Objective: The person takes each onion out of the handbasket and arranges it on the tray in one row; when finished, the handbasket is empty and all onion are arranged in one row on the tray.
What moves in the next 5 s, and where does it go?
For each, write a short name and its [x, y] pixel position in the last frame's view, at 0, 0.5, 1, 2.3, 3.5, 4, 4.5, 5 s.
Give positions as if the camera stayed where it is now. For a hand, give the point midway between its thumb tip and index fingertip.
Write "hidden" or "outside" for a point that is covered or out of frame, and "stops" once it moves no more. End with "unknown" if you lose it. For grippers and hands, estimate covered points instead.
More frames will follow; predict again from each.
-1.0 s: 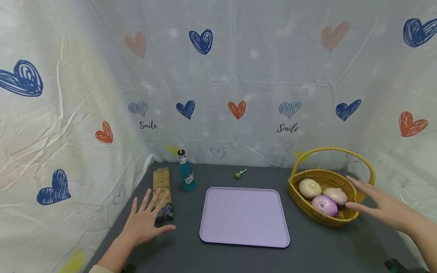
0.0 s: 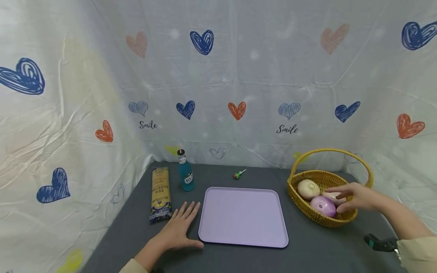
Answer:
purple onion: [323, 207] [323, 207] [322, 206] [318, 191] [294, 189] [286, 188] [278, 188] [269, 190]
right hand: [328, 200] [323, 203] [318, 206] [318, 189] [295, 186] [286, 187] [278, 188] [269, 189]

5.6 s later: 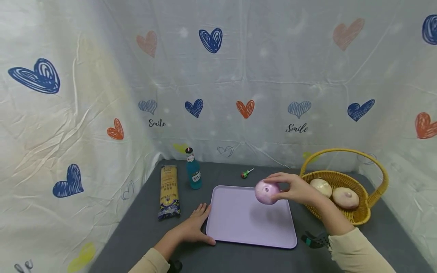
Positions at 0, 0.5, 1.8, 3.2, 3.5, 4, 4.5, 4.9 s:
purple onion: [267, 192] [258, 194] [240, 196] [225, 205] stops
right hand: [267, 191] [258, 193] [239, 195] [222, 201] [222, 201] [224, 199] [232, 191] [238, 188]

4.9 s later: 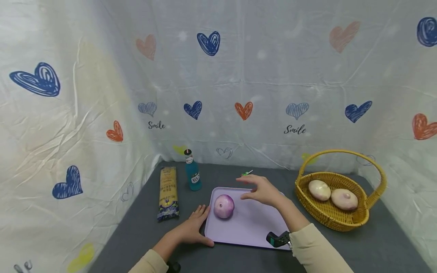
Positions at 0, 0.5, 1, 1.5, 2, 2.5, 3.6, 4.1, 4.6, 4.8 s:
right hand: [237, 189] [250, 185] [268, 184] [286, 184] [301, 181] [313, 186] [313, 190] [312, 185] [317, 183] [318, 182]

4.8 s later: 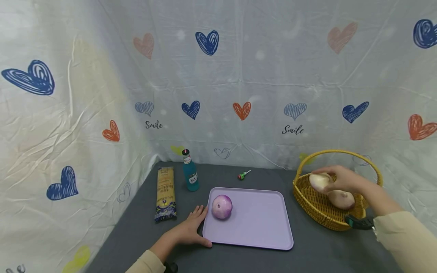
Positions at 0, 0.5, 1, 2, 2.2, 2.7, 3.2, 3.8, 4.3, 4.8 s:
cream white onion: [321, 183] [317, 183] [306, 184] [286, 189] [282, 190] [270, 194] [259, 200] [251, 206] [248, 208] [248, 209]
right hand: [316, 182] [312, 184] [301, 185] [281, 191] [277, 192] [266, 195] [256, 202] [247, 208] [244, 208] [246, 205]

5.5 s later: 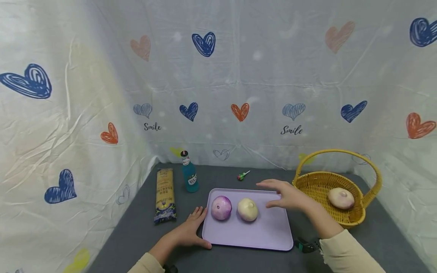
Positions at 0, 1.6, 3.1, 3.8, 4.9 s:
pale pink onion: [341, 199] [341, 199] [340, 198] [328, 191] [309, 190]
right hand: [260, 196] [318, 189] [331, 198] [321, 192] [305, 191]

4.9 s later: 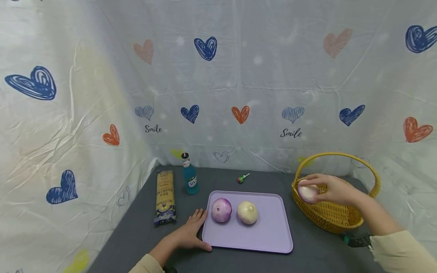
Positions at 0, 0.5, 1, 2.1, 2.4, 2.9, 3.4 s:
pale pink onion: [309, 192] [300, 194] [289, 197] [274, 212] stops
right hand: [304, 193] [295, 195] [285, 199] [270, 213] stops

